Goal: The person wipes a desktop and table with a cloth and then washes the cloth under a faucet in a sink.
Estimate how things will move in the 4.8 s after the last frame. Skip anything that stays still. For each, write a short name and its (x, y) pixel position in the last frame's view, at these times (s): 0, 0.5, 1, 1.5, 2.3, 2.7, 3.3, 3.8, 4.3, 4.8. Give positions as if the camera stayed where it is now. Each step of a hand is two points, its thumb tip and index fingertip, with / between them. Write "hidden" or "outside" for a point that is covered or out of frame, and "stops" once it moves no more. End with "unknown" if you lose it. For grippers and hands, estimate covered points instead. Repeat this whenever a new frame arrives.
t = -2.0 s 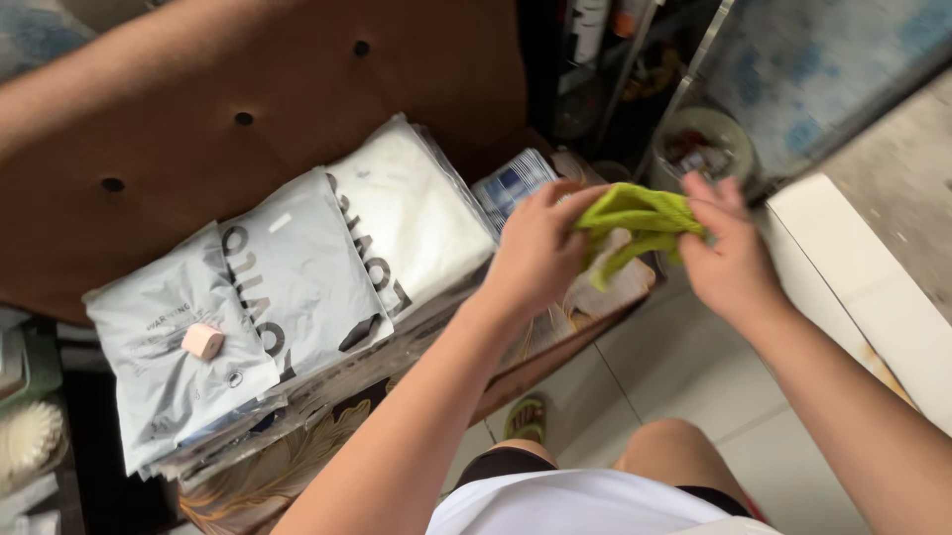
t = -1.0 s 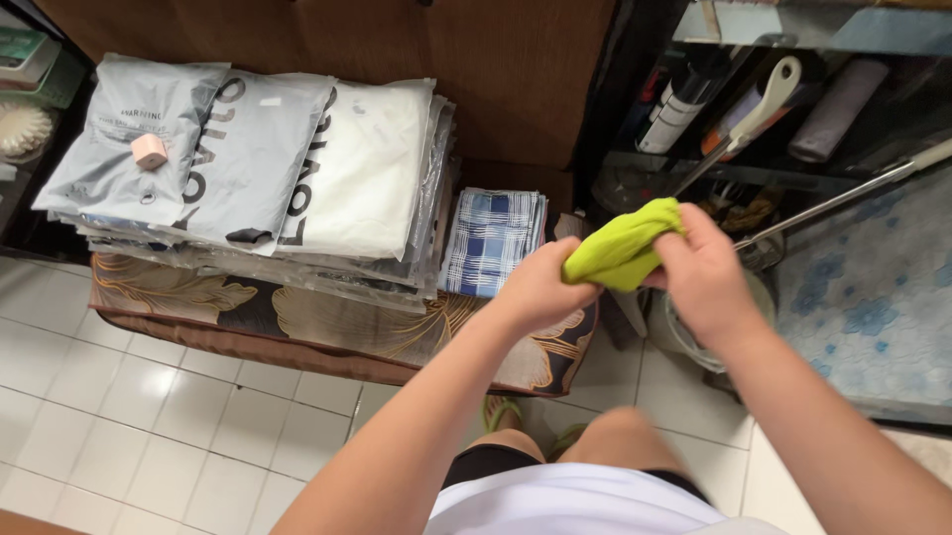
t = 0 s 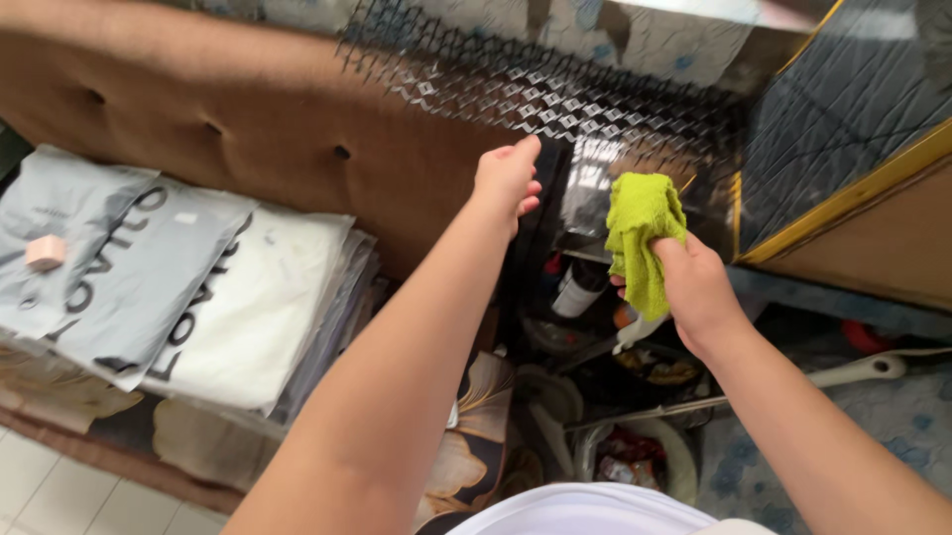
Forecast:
lime green cloth: (644, 235) (650, 254) (592, 345) (523, 498) (522, 359) (522, 282) (516, 304) (511, 298) (497, 331) (540, 285)
black plastic spiked mesh mat: (535, 97) (508, 107) (244, 236) (255, 324) (375, 215) (418, 184) (401, 206) (430, 217) (375, 190) (369, 189)
left hand: (537, 143)/(538, 152) (503, 135)/(509, 133) (322, 276)/(310, 263) (319, 397)/(311, 375) (363, 274)/(357, 247) (377, 219)/(380, 203) (374, 254)/(376, 236) (390, 246)/(373, 226) (413, 205)/(367, 161) (512, 240)/(521, 259)
right hand: (653, 240)/(629, 234) (667, 266)/(643, 256) (594, 367)/(585, 331) (531, 520)/(523, 489) (533, 379)/(526, 349) (531, 303)/(531, 273) (521, 325)/(525, 295) (517, 317)/(519, 288) (512, 341)/(505, 324) (568, 302)/(552, 275)

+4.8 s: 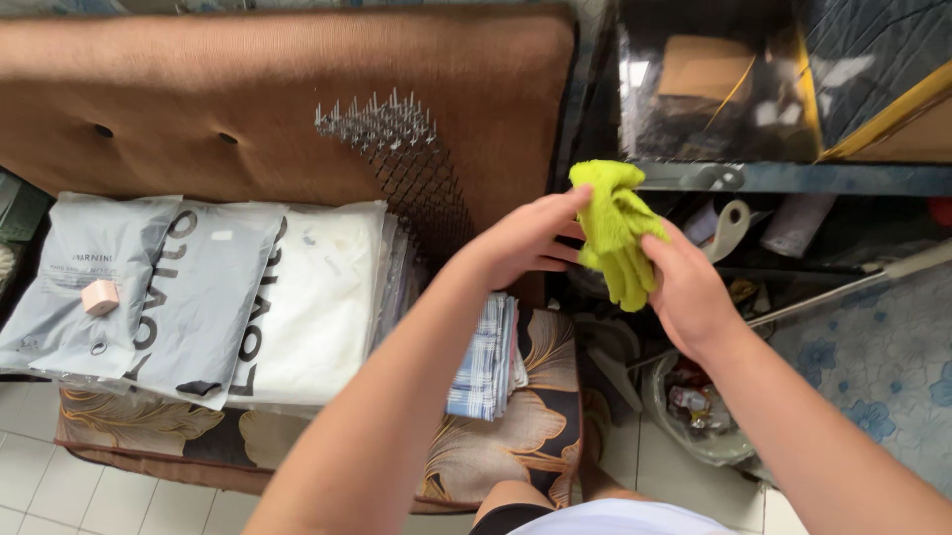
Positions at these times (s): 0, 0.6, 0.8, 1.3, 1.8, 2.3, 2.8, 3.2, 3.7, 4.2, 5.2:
lime green cloth: (614, 230) (680, 154) (680, 179) (599, 302) (474, 331) (446, 364) (483, 322) (440, 361) (433, 346) (402, 346) (295, 501)
left hand: (573, 190)/(580, 209) (624, 87)/(637, 93) (660, 171)/(622, 127) (560, 288)/(567, 259) (400, 314)/(408, 292) (364, 315)/(396, 304) (296, 330)/(320, 307) (309, 338)/(321, 340) (314, 371)/(309, 377) (248, 379)/(273, 375) outside
right hand: (649, 242)/(624, 217) (745, 170)/(728, 146) (731, 165)/(718, 164) (568, 228)/(556, 236) (538, 358)/(535, 339) (506, 330)/(482, 329) (596, 248)/(546, 255) (511, 302)/(493, 302) (516, 267)/(527, 240) (505, 306)/(492, 283) (376, 421)/(366, 404)

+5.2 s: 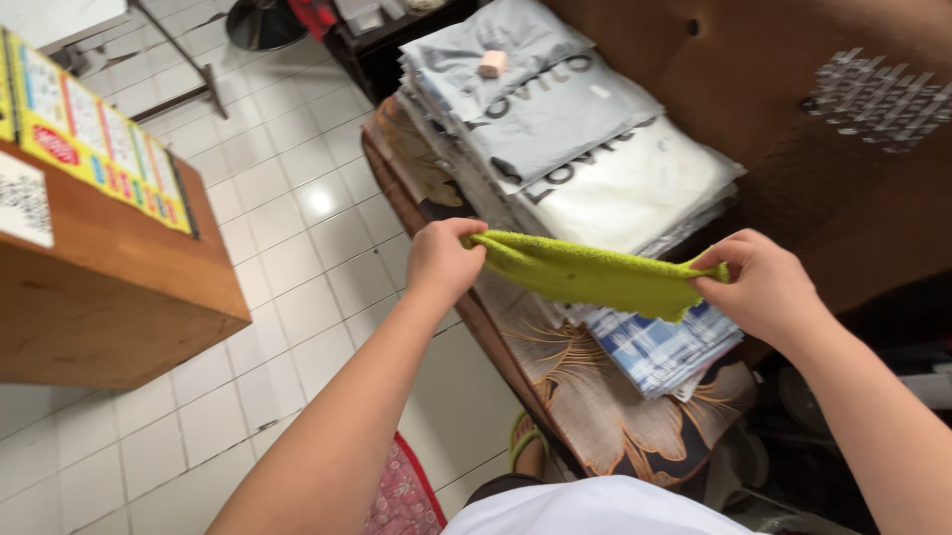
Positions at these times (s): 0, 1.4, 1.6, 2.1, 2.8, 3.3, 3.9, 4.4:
lime green cloth: (592, 276) outside outside outside outside outside outside outside
left hand: (477, 245)/(480, 219) outside outside outside outside outside outside outside
right hand: (697, 285)/(694, 268) outside outside outside outside outside outside outside

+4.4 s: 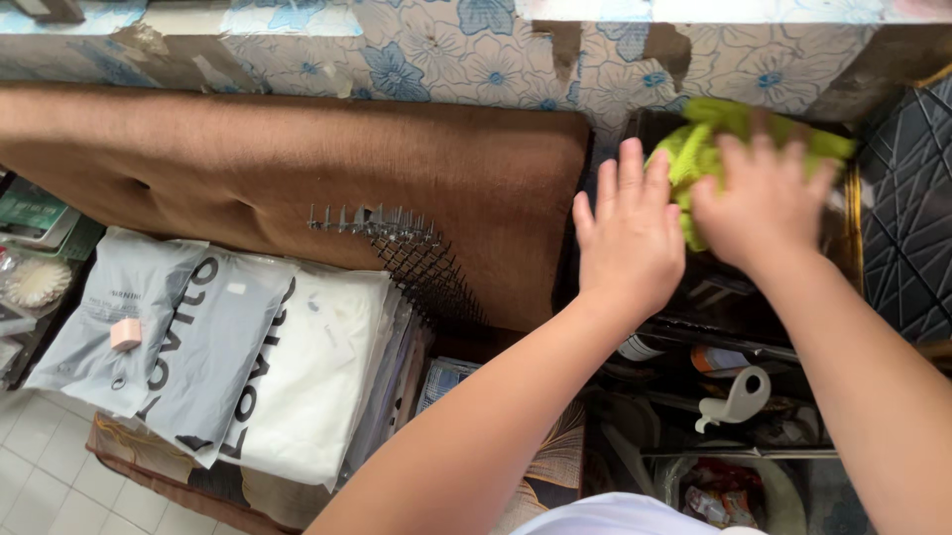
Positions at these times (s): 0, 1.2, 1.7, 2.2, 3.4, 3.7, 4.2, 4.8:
lime green cloth: (736, 160) (707, 154) (763, 156) (730, 272) (865, 348) (686, 322) (627, 307) (598, 332)
left hand: (673, 215)/(655, 159) (636, 198)/(629, 159) (640, 201)/(629, 160) (616, 249)/(613, 228) (622, 369)/(610, 294) (597, 370)/(612, 290) (564, 341)/(589, 286) (496, 423)/(527, 367)
right hand: (708, 183)/(724, 137) (681, 173)/(706, 135) (751, 156)/(813, 116) (721, 297)/(741, 239) (849, 360)/(837, 333) (709, 313)/(691, 286) (669, 293)/(625, 277) (609, 336)/(593, 309)

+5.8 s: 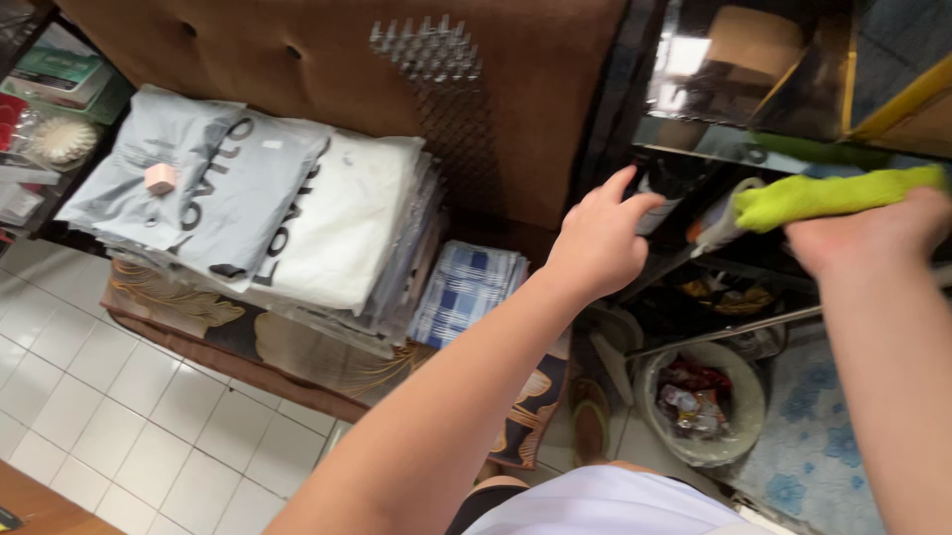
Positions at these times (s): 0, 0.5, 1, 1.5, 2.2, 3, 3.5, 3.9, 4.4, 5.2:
lime green cloth: (836, 196) (808, 171) (827, 170) (884, 192) (614, 175) (549, 168) (631, 102) (656, 44) (657, 50) (633, 108)
left hand: (630, 241)/(656, 202) (685, 200)/(724, 108) (684, 212)/(723, 107) (680, 207)/(722, 106) (536, 210)/(533, 171) (550, 135)/(562, 161) (647, 98)/(656, 107) (672, 33)/(671, 18) (674, 44)/(678, 28) (640, 88)/(652, 94)
right hand: (922, 187)/(865, 154) (916, 162)/(849, 131) (906, 166)/(853, 164) (912, 184)/(906, 166) (628, 183)/(631, 146) (641, 110)/(622, 101) (675, 77)/(674, 44) (701, 67)/(686, 39) (706, 68)/(698, 39) (701, 67)/(696, 28)

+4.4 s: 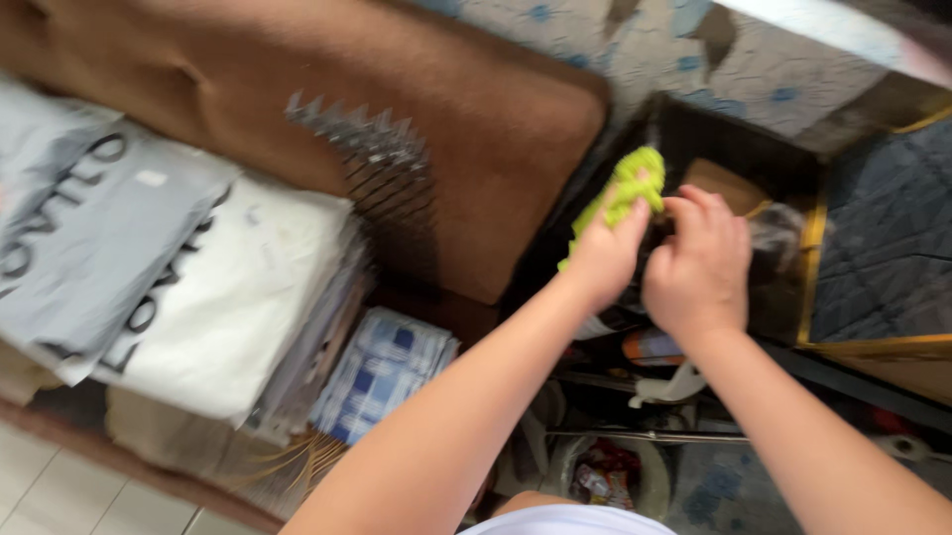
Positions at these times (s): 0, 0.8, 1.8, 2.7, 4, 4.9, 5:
lime green cloth: (622, 196) (587, 234) (624, 165) (671, 149) (931, 217) (670, 255) (661, 258)
left hand: (641, 201)/(646, 175) (598, 221)/(607, 218) (635, 139)/(630, 168) (680, 149)/(661, 181) outside/(943, 196) (588, 255)/(600, 235) (544, 252)/(557, 231)
right hand: (673, 243)/(669, 207) (668, 241)/(668, 197) (669, 244)/(667, 200) (758, 276)/(737, 254) (942, 402)/outside (621, 287)/(638, 220) (637, 263)/(644, 212)

